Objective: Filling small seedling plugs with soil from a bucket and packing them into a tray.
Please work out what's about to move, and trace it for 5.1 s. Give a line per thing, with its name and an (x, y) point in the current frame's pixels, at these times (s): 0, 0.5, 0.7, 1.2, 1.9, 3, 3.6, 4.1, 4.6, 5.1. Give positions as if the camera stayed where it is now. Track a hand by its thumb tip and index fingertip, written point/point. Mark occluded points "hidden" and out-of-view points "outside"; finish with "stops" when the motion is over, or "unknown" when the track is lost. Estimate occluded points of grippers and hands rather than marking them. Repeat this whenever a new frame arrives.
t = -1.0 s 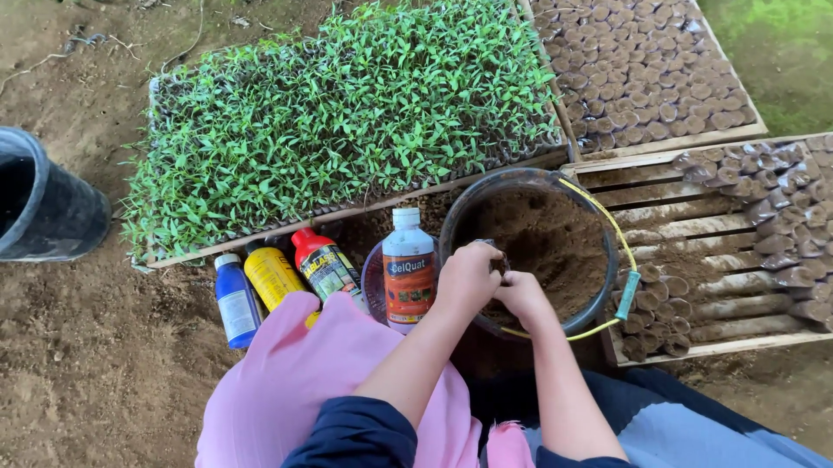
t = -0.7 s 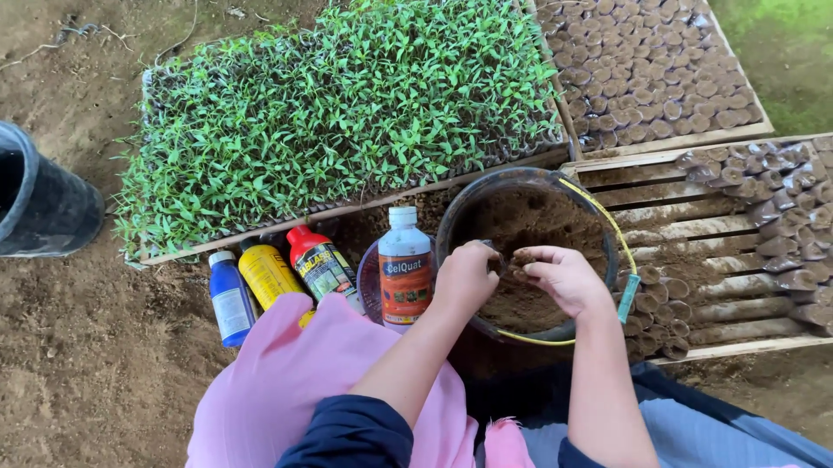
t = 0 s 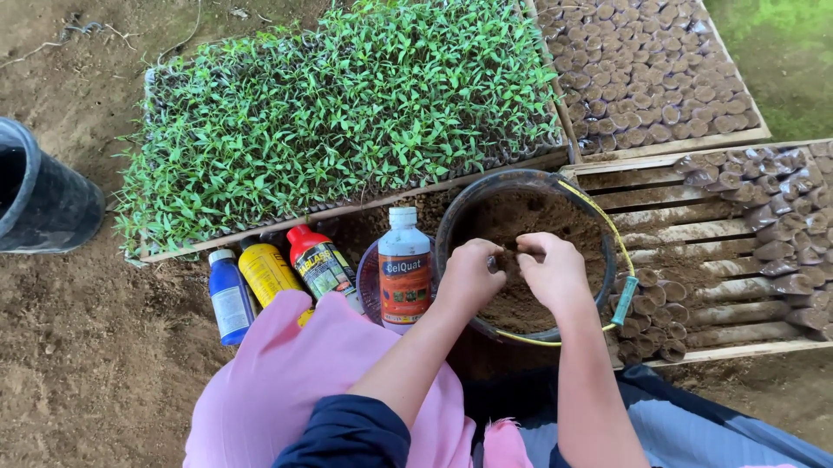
left hand: (497, 273)/(500, 253) (509, 268)/(515, 253) (501, 278)/(512, 236) (505, 277)/(510, 252) stops
right hand: (521, 260)/(519, 241) (521, 265)/(518, 252) (527, 264)/(525, 246) (541, 251)/(544, 244) (526, 277)/(525, 261) (534, 257)/(520, 238) (502, 309)/(507, 298) (533, 272)/(528, 251) (522, 268)/(508, 250) (544, 218)/(570, 248)

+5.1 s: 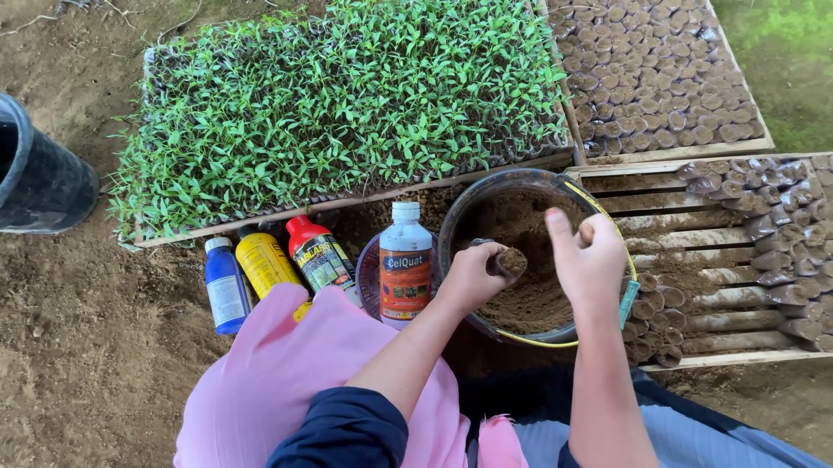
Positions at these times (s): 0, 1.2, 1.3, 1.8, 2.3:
right hand: (551, 217)/(576, 248) (529, 277)/(523, 261) (538, 267)/(533, 249) (524, 261)/(509, 241) (516, 254)/(524, 229)

